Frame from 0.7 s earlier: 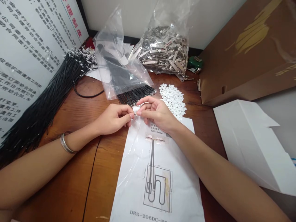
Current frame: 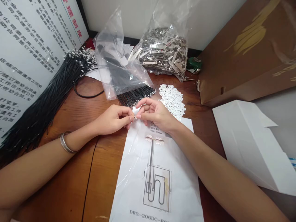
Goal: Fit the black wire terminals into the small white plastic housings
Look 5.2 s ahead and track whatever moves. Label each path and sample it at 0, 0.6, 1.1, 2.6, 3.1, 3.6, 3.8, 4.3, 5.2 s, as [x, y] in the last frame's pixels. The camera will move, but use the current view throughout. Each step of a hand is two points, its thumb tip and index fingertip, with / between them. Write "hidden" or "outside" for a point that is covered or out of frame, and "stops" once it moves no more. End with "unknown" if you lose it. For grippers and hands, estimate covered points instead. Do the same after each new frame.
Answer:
black wire with metal terminal: [96, 147] [95, 147] [94, 147] [100, 146] [109, 144] [108, 126] [101, 104] [64, 97] hidden
left hand: [136, 118]/[131, 125] [135, 119]/[131, 125] [135, 118]/[131, 125] [137, 111]/[134, 117] [135, 112]/[134, 119] [127, 100]/[128, 113] [110, 85]/[118, 110] [71, 74]/[78, 88] [120, 101]/[121, 100]
right hand: [135, 116]/[137, 109] [134, 118]/[138, 110] [135, 117]/[139, 110] [135, 109]/[137, 113] [143, 98]/[145, 101] [153, 91]/[155, 95] [154, 91]/[156, 95] [144, 97]/[144, 96] [166, 96]/[162, 95]

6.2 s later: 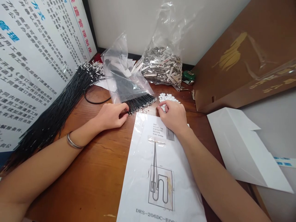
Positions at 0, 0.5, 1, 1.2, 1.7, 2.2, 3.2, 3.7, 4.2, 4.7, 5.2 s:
black wire with metal terminal: hidden hidden hidden hidden hidden hidden [131, 109] [133, 111] [138, 123] [160, 113] [162, 115]
small white plastic housing: [158, 107] [140, 110] hidden hidden hidden hidden hidden hidden hidden hidden hidden
left hand: [126, 115]/[127, 112] [129, 111]/[130, 110] [128, 108]/[129, 108] [128, 108]/[128, 108] [128, 105]/[128, 106] [128, 105]/[128, 107] [127, 106]/[128, 105] [131, 115]/[135, 116] [135, 126]/[140, 128] [134, 116]/[134, 106] [131, 111]/[134, 111]
right hand: [160, 108]/[159, 108] [141, 110]/[141, 109] [138, 113]/[137, 113] [138, 113]/[137, 114] [137, 114]/[137, 115] [137, 114]/[136, 115] [136, 115]/[133, 117] [137, 115]/[134, 116] [136, 123]/[130, 124] [147, 112]/[145, 111] [140, 113]/[137, 110]

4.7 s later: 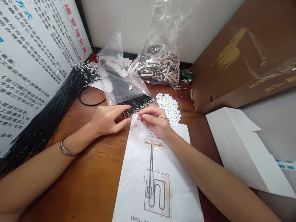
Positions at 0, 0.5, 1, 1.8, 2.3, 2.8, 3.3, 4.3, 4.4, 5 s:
black wire with metal terminal: [155, 116] [157, 118] [138, 123] [126, 143] [116, 139] [121, 146] [118, 150] [122, 160] [121, 160] [122, 157]
left hand: [129, 118]/[129, 108] [126, 113]/[129, 113] [132, 147]/[145, 134] [134, 119]/[135, 120] [137, 122]/[131, 129] [139, 127]/[129, 136] [137, 128]/[127, 137] [135, 128]/[128, 134] [134, 130]/[127, 135] [137, 123]/[134, 128]
right hand: [142, 115]/[139, 114] [135, 116]/[132, 112] [150, 102]/[151, 99] [140, 111]/[137, 108] [137, 114]/[134, 113] [141, 111]/[137, 108] [140, 113]/[138, 112] [136, 117]/[136, 119] [137, 115]/[137, 116] [137, 115]/[135, 115]

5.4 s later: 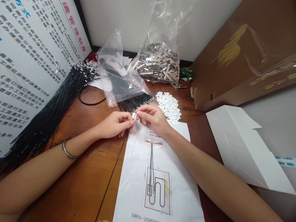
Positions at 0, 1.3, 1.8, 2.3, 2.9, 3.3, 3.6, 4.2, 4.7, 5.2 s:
black wire with metal terminal: [119, 154] [118, 155] [120, 156] [126, 159] [128, 160] [128, 159] [126, 158] [129, 159] [129, 160] [123, 160]
left hand: [136, 122]/[131, 128] [138, 119]/[136, 123] [138, 122]/[136, 125] [137, 121]/[137, 127] [137, 123]/[136, 131] [138, 134]/[133, 141] [138, 127]/[137, 134] [138, 137]/[131, 143] [138, 133]/[134, 141] [136, 133]/[143, 134]
right hand: [137, 113]/[136, 113] [136, 112]/[135, 111] [135, 111]/[136, 111] [136, 110]/[136, 110] [135, 114]/[135, 112] [136, 111]/[137, 111] [138, 107]/[139, 108] [141, 106]/[141, 106] [141, 105]/[141, 105] [143, 106]/[144, 106]

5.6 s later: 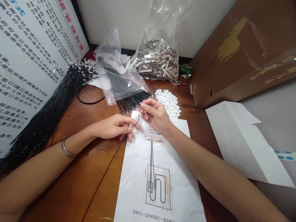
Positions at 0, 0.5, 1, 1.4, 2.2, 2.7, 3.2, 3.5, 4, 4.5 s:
black wire with metal terminal: [115, 154] [115, 154] [114, 154] [113, 154] [113, 153] [109, 153] stops
left hand: [136, 130]/[138, 132] [138, 125]/[132, 129] [137, 117]/[134, 121] [135, 115]/[133, 122] [136, 118]/[135, 124] [135, 115]/[132, 123] [136, 115]/[133, 123] [134, 113]/[134, 118] [135, 114]/[132, 121] [134, 112]/[130, 117]
right hand: [141, 104]/[143, 105] [137, 108]/[138, 109] [135, 110]/[135, 111] [132, 112]/[134, 113] [133, 109]/[135, 111] [133, 112]/[134, 113] [134, 111]/[134, 112] [137, 107]/[136, 107] [137, 110]/[135, 109] [137, 106]/[137, 107]

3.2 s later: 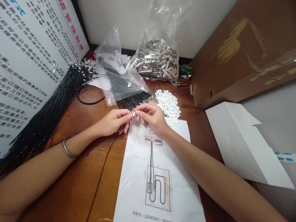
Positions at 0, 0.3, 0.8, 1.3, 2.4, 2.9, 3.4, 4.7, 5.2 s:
black wire with metal terminal: [107, 154] [107, 154] [106, 155] [107, 155] [106, 157] [104, 158] [102, 159] [100, 162] [100, 163]
small white plastic housing: [134, 113] [136, 109] [136, 111] [137, 108] [134, 116] [134, 118] [134, 122] [135, 118] [135, 119]
left hand: [136, 116]/[133, 124] [134, 114]/[134, 119] [135, 115]/[132, 122] [134, 113]/[130, 118] [135, 118]/[133, 123] [136, 120]/[133, 125] [136, 125]/[133, 130] [137, 122]/[133, 127] [136, 122]/[133, 126]
right hand: [134, 112]/[134, 113] [137, 107]/[136, 108] [137, 111]/[135, 110] [137, 107]/[137, 107] [133, 116]/[136, 116] [133, 118]/[136, 119] [133, 121]/[138, 127] [134, 115]/[139, 125] [134, 116]/[139, 126]

